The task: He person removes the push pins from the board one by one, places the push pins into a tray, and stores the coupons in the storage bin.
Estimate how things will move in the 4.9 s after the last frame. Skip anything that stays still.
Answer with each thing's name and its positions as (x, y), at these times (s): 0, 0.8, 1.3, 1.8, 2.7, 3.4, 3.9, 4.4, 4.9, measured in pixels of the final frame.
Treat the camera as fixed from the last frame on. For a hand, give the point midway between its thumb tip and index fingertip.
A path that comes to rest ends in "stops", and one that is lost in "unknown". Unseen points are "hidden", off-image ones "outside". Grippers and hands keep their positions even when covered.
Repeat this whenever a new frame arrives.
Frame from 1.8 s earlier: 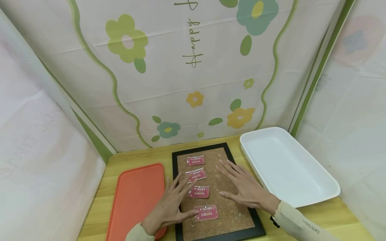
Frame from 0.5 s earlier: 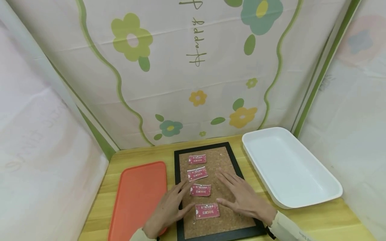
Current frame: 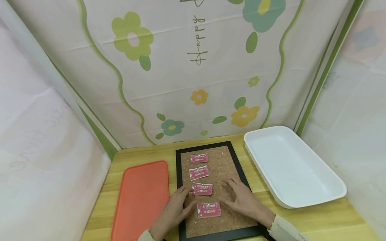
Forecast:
left hand: (196, 198) (205, 209) (208, 209) (210, 208) stops
right hand: (220, 191) (218, 203) (214, 210) stops

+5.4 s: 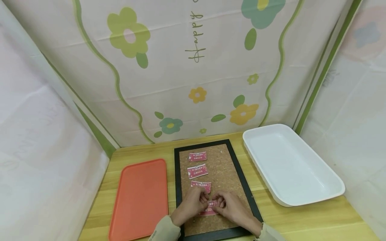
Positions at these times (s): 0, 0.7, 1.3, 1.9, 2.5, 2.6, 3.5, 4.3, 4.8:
pink coupon: (209, 208) (209, 208) (210, 208) (211, 204) (223, 184) (228, 177) (251, 147) (259, 141) (260, 148)
small push pin: hidden hidden hidden (206, 199) (195, 188) (193, 188) (176, 183) (166, 186) (162, 190)
left hand: (208, 205) (207, 207) (207, 207) (207, 203) (196, 190) (193, 189) (175, 186) (165, 189) (161, 191)
right hand: (212, 207) (212, 206) (213, 206) (216, 201) (229, 179) (234, 172) (260, 145) (268, 140) (268, 147)

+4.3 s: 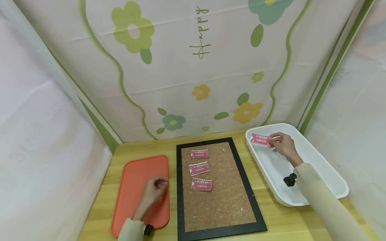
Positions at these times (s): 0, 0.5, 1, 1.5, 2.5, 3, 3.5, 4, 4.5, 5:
pink coupon: (262, 140) (263, 147) stops
small push pin: (167, 183) (163, 186) (161, 188) (159, 188) hidden hidden hidden (159, 190) stops
left hand: (167, 185) (162, 187) (159, 190) (158, 191) (161, 187) (169, 180) (181, 180) (191, 183) (198, 185) (202, 184)
right hand: (271, 139) (271, 146) (272, 148) (271, 149) (270, 141) (253, 142) (234, 157) (224, 170) (218, 177) (211, 180)

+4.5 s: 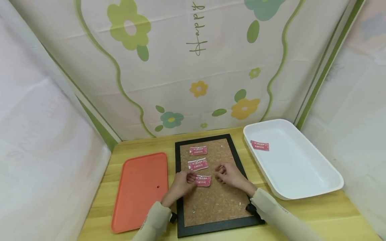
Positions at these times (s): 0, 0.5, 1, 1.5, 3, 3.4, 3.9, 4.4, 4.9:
right hand: (216, 173) (210, 177) (209, 179) (209, 179) stops

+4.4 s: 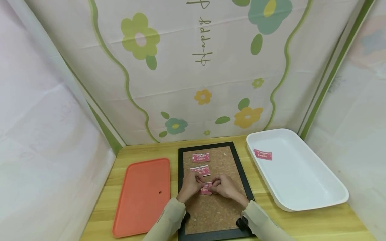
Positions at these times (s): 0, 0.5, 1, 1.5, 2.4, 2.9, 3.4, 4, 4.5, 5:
pink coupon: (205, 189) (205, 189) (205, 188) (208, 184) (220, 169) (235, 161) (249, 157) (266, 154) (267, 156) (267, 159)
small push pin: (204, 184) (204, 184) (205, 184) (205, 180) (193, 174) (183, 172) (167, 176) (163, 176) (160, 180) (159, 186)
left hand: (204, 186) (204, 186) (204, 186) (206, 182) (193, 174) (182, 173) (167, 176) (162, 177) (158, 181) (157, 186)
right hand: (210, 189) (210, 188) (211, 187) (214, 182) (228, 168) (243, 159) (257, 155) (275, 152) (277, 154) (276, 159)

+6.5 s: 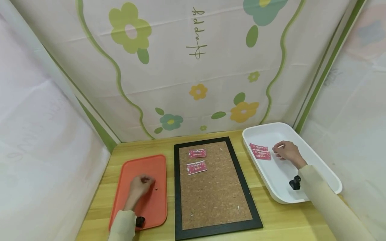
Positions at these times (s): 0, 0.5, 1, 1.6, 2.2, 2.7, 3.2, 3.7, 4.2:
left hand: (152, 182) (153, 176) (167, 171) (181, 166) (187, 168) (194, 167) stops
right hand: (277, 149) (262, 143) (240, 148) (227, 155) (218, 164) (211, 165) (210, 165) (206, 166) (203, 166)

